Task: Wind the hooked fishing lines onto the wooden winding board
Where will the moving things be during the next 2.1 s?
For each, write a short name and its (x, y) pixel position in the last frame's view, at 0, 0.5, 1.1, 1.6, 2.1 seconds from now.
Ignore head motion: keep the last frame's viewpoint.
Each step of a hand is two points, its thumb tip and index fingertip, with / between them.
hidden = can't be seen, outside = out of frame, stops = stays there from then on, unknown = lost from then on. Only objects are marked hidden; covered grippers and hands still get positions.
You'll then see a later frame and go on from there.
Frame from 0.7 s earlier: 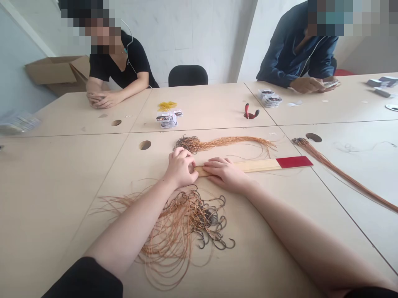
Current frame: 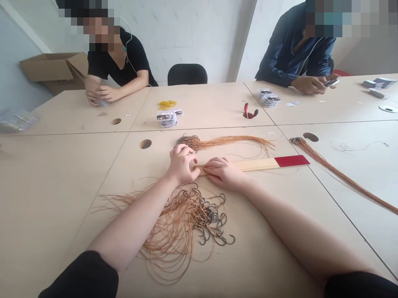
fishing hook with orange line: (200, 166) (202, 168) (202, 165) (202, 156) (191, 147)
left hand: (197, 167)/(198, 165) (195, 159)/(196, 160) (197, 168)/(199, 167) (197, 159)/(195, 161) (189, 147)/(189, 148)
right hand: (210, 175)/(202, 172) (212, 176)/(204, 173) (212, 175)/(203, 171) (217, 169)/(208, 165) (228, 155)/(222, 152)

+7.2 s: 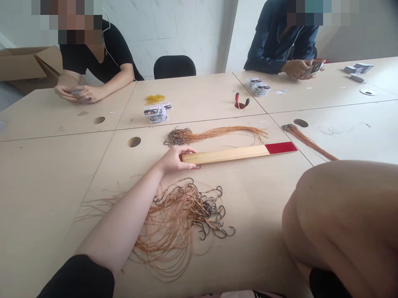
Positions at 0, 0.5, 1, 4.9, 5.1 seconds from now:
fishing hook with orange line: hidden hidden hidden (170, 167) (202, 106)

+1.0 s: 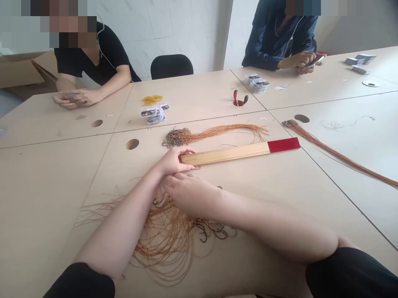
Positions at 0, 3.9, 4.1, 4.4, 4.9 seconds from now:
fishing hook with orange line: hidden (164, 171) (196, 105) (219, 113) (202, 145)
right hand: (177, 196)/(170, 190) (171, 177)/(170, 182) (200, 124)/(191, 131) (227, 111)/(216, 114) (212, 141)/(206, 146)

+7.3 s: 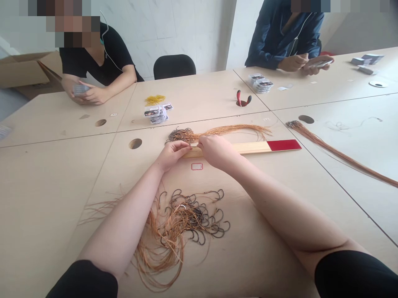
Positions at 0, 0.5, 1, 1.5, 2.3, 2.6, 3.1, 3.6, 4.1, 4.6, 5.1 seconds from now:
left hand: (192, 148)/(192, 149) (191, 146)/(193, 148) (190, 145)/(192, 149) (191, 146)/(193, 148) (194, 153)/(193, 148) (194, 157)/(194, 149) (192, 152)/(193, 148) (190, 150)/(193, 146) (187, 148)/(192, 146) (189, 151)/(193, 146) (188, 152)/(192, 150)
right hand: (204, 146)/(204, 150) (203, 145)/(202, 149) (202, 145)/(203, 151) (200, 144)/(202, 147) (197, 149)/(198, 151) (195, 154)/(195, 154) (203, 149)/(202, 154) (204, 147)/(205, 152) (195, 148)/(197, 152) (205, 147)/(207, 151) (257, 138)/(260, 142)

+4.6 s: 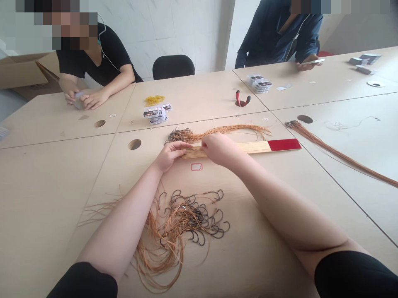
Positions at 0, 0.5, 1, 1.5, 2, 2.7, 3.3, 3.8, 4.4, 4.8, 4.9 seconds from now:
fishing hook with orange line: (197, 148) (194, 151) (196, 152) (193, 153) (193, 156) (194, 154) (195, 154) stops
left hand: (188, 152)/(193, 147) (187, 152)/(191, 150) (187, 152)/(191, 151) (188, 155)/(192, 153) (189, 160)/(194, 158) (188, 163)/(196, 148) (191, 163)/(197, 154) (192, 160)/(197, 156) (192, 158)/(197, 160) stops
right hand: (204, 147)/(207, 151) (256, 138)/(259, 142) (261, 136)/(259, 132) (206, 165)/(194, 156) (209, 162)/(193, 157) (211, 161)/(196, 155) (210, 162)/(198, 154) (212, 159)/(198, 152) stops

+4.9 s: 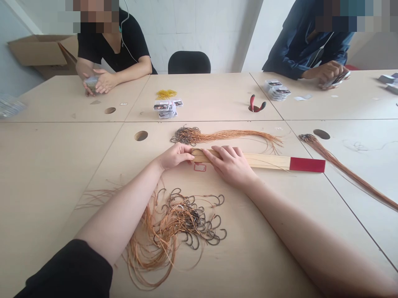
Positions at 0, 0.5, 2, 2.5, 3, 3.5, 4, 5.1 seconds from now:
wooden winding board with red end: (256, 161) (257, 161) (264, 143) (252, 149) (250, 152) (251, 153) stops
fishing hook with orange line: (200, 150) (201, 150) (211, 165) (205, 153) stops
left hand: (196, 159)/(199, 162) (196, 159)/(200, 162) (200, 170)/(208, 169) (199, 162)/(205, 165) (198, 157)/(204, 160) (198, 152)/(203, 160) (198, 158)/(203, 162) (203, 159)/(202, 165)
right hand: (216, 162)/(204, 151) (215, 163)/(204, 151) (225, 161)/(213, 164) (222, 159)/(209, 152) (220, 161)/(206, 152) (220, 160)/(205, 152) (216, 163)/(206, 151) (216, 163)/(209, 149)

